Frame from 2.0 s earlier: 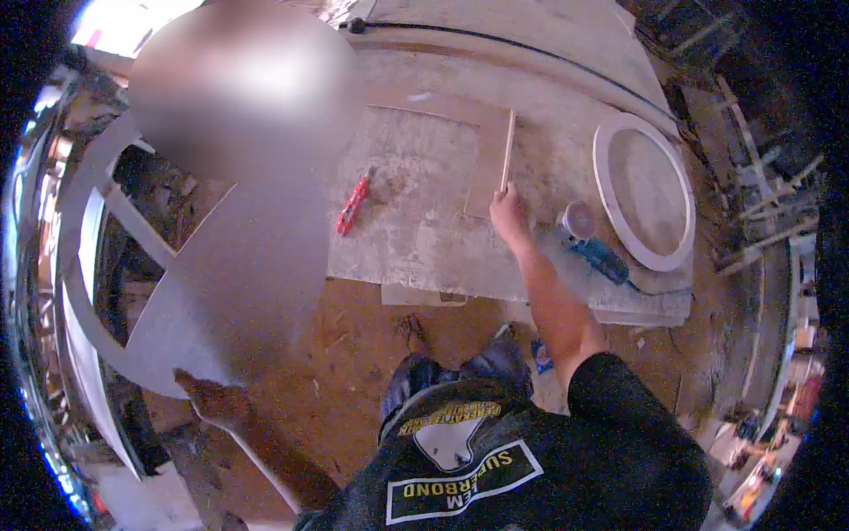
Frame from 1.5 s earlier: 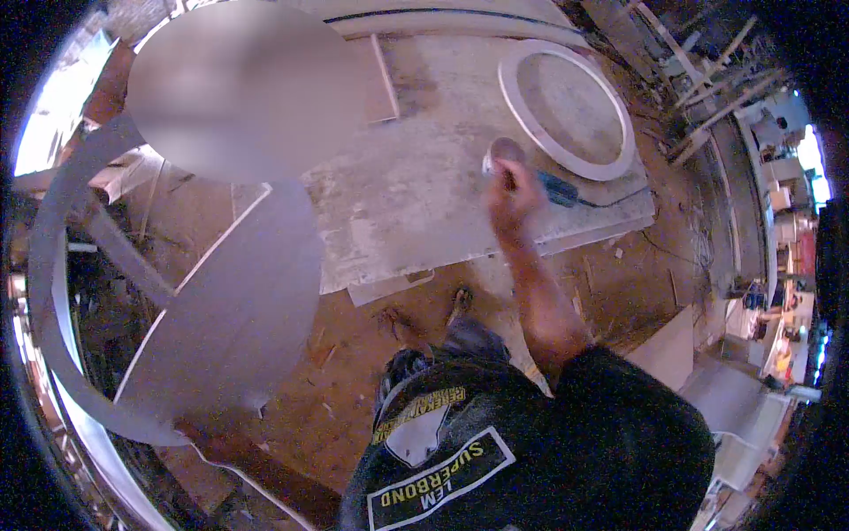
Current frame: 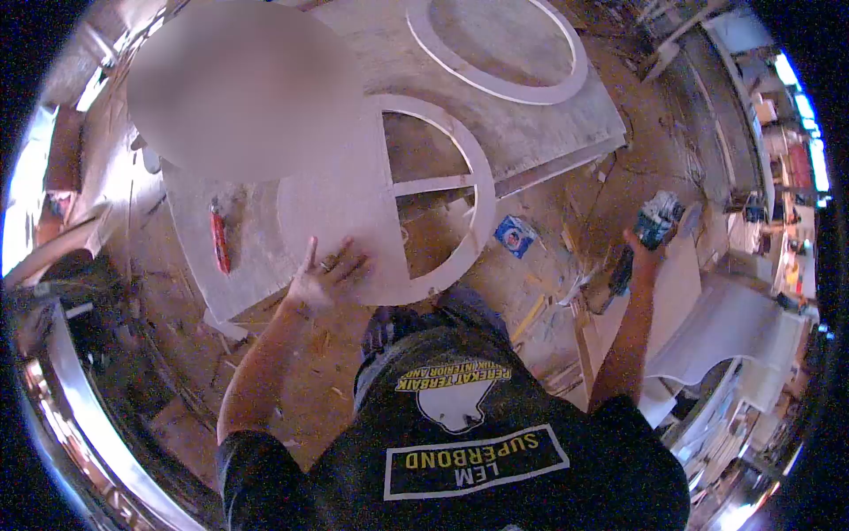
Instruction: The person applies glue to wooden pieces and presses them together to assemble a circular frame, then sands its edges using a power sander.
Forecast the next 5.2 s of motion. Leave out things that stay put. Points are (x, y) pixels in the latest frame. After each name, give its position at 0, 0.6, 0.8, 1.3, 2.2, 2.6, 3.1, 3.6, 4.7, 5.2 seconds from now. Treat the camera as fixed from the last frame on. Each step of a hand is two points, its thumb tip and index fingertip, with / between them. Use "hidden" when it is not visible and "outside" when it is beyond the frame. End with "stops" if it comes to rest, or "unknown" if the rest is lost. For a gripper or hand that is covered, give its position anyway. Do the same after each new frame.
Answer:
round wooden frame with half panel and crossbar: (387, 199) (374, 187) (374, 187) (374, 187) (374, 187) (374, 187) (374, 187) (374, 187) (407, 186) (456, 124)
plain wooden ring: (497, 37) (497, 37) (497, 37) (497, 37) (487, 52) (486, 30) outside (312, 40) hidden (409, 32)
teal angle grinder with sanding disc: (650, 232) (615, 174) (613, 170) (631, 175) (671, 228) (670, 174) (661, 169) (656, 141) (660, 130) (664, 133)
left hand: (345, 280)/(366, 259) (572, 268)/(543, 210) (620, 238)/(588, 192) (634, 237)/(622, 198) (421, 51)/(385, 50) (423, 33)/(388, 23) (321, 28)/(298, 32) (255, 90)/(241, 102) (358, 178)/(318, 195) (431, 90)/(390, 77)
right hand: (630, 229)/(648, 224) (590, 189)/(597, 174) (597, 183)/(599, 163) (651, 199)/(611, 174) (672, 236)/(667, 221) (670, 180)/(664, 166) (662, 179)/(650, 165) (654, 156)/(647, 134) (659, 139)/(646, 126) (669, 136)/(657, 128)

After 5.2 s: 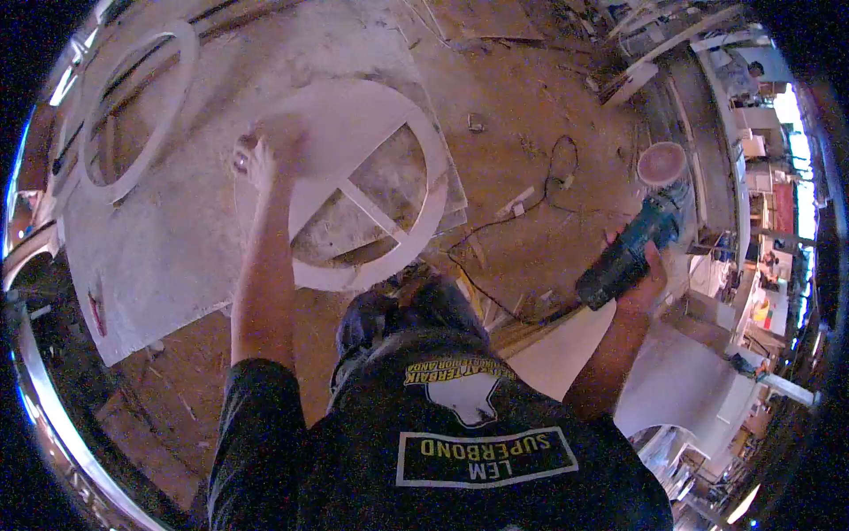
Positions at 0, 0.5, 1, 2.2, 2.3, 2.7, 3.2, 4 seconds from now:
round wooden frame with half panel and crossbar: (342, 182) (354, 187) (354, 187) (359, 182) (360, 180) (383, 167) stops
teal angle grinder with sanding disc: (645, 234) (603, 175) (586, 152) (591, 166) (592, 166) (586, 165) (537, 137) (542, 165)
left hand: (306, 140)/(255, 124) (594, 245)/(585, 216) (610, 218)/(595, 199) (399, 162)/(361, 128) (398, 154)/(363, 118) (429, 148)/(400, 103) (416, 153)/(389, 97) (420, 152)/(389, 98)
right hand: (651, 245)/(634, 221) (602, 171)/(585, 166) (611, 142)/(574, 149) (595, 177)/(575, 163) (598, 177)/(575, 162) (591, 160)/(572, 176) (536, 118)/(517, 140) (537, 145)/(525, 168)

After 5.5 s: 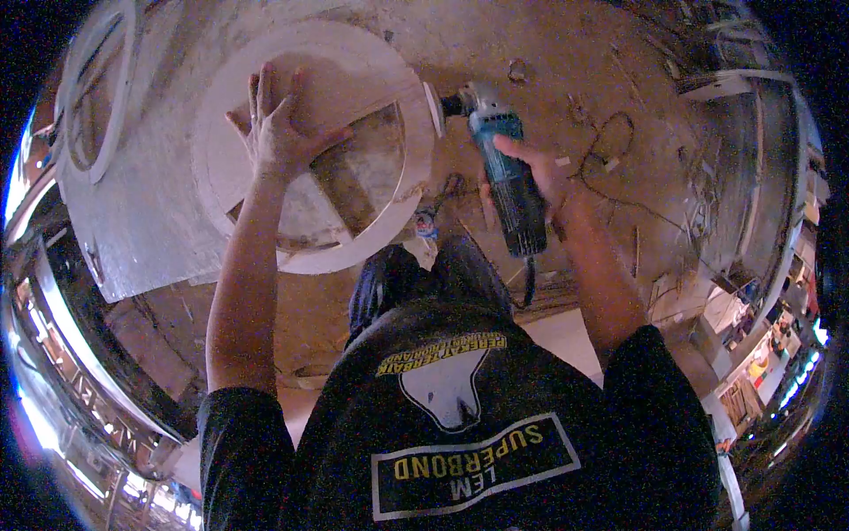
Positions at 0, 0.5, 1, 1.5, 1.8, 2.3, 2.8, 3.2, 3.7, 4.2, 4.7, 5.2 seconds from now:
teal angle grinder with sanding disc: (501, 157) (494, 223) (502, 147) (503, 160) (502, 178) (494, 211) (495, 214) (497, 196) (492, 226) (504, 132) (506, 179) (502, 121)
right hand: (497, 142)/(476, 162) (494, 208)/(473, 213) (509, 112)/(482, 145) (507, 130)/(480, 155) (509, 146)/(481, 171) (507, 183)/(472, 201) (513, 184)/(469, 200) (507, 167)/(474, 181) (504, 200)/(472, 214) (504, 101)/(484, 135) (510, 152)/(485, 177) (503, 89)/(485, 132)

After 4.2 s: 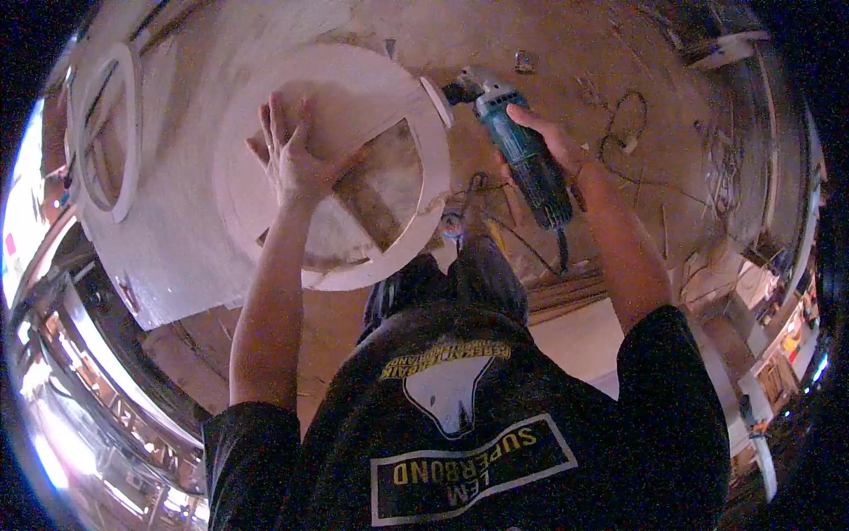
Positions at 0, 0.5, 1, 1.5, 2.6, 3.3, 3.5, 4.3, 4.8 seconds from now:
teal angle grinder with sanding disc: (515, 137) (522, 182) (511, 126) (519, 204) (504, 242) (494, 262) (493, 261) (497, 253) (490, 264)
right hand: (511, 106)/(496, 141) (523, 156)/(502, 182) (508, 94)/(497, 138) (525, 179)/(496, 195) (513, 221)/(485, 232) (509, 247)/(477, 246) (505, 246)/(477, 249) (511, 231)/(482, 239) (500, 246)/(475, 255)

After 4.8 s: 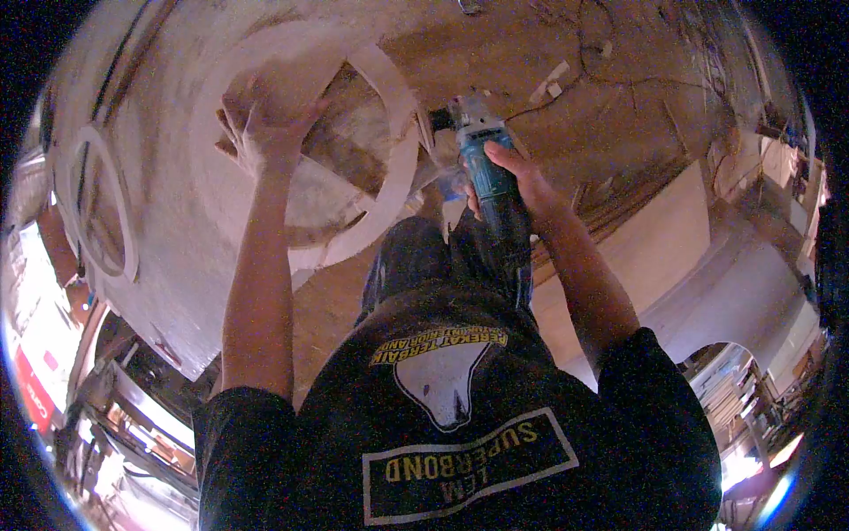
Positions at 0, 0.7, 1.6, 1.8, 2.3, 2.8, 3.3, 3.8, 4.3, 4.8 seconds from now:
round wooden frame with half panel and crossbar: (302, 141) (302, 149) (296, 142) (297, 143) (299, 141) (303, 141) (303, 140) (299, 125) (292, 124) (292, 118)
teal angle grinder with sanding disc: (490, 170) (489, 142) (481, 90) (474, 81) (490, 138) (486, 166) (512, 163) (529, 116) (476, 54) (481, 69)
left hand: (320, 107)/(261, 76) (319, 110)/(251, 83) (317, 109)/(249, 82) (318, 109)/(251, 82) (320, 110)/(254, 81) (323, 108)/(255, 79) (319, 110)/(257, 78) (306, 86)/(239, 82) (303, 88)/(239, 68) (305, 81)/(233, 64)
right hand: (490, 144)/(471, 169) (488, 109)/(465, 141) (475, 54)/(455, 91) (464, 46)/(449, 84) (489, 108)/(467, 137) (488, 142)/(469, 166) (519, 135)/(498, 160) (526, 82)/(503, 114) (464, 18)/(451, 61) (470, 37)/(460, 78)

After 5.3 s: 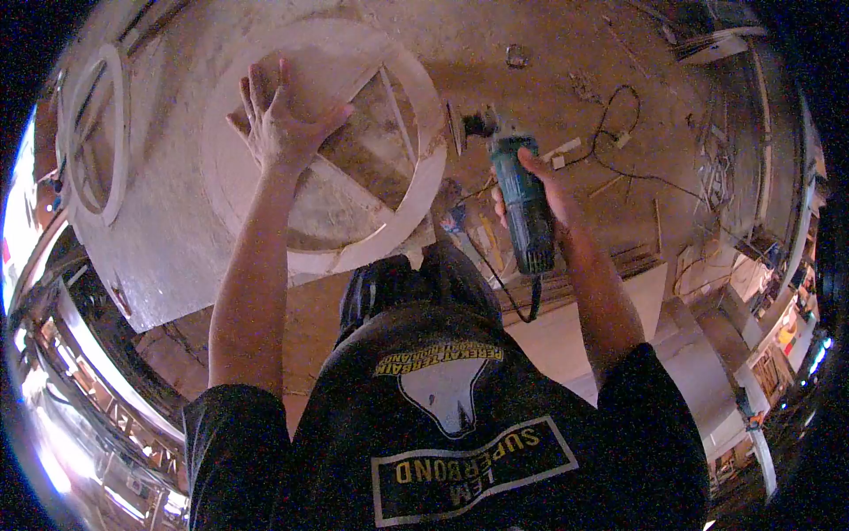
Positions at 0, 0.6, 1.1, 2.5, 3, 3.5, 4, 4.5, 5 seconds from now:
round wooden frame with half panel and crossbar: (324, 144) (324, 142) (326, 145) (326, 140) (329, 142) (329, 144) (298, 131) (293, 128) (293, 123)
teal angle grinder with sanding disc: (517, 179) (515, 182) (502, 225) (520, 171) (513, 194) (500, 231) (529, 253) (536, 159) (498, 101)
right hand: (524, 150)/(493, 171) (524, 152)/(490, 174) (514, 204)/(482, 214) (527, 142)/(495, 166) (523, 165)/(489, 186) (512, 207)/(483, 221) (543, 235)/(513, 239) (545, 132)/(514, 153) (494, 67)/(474, 103)

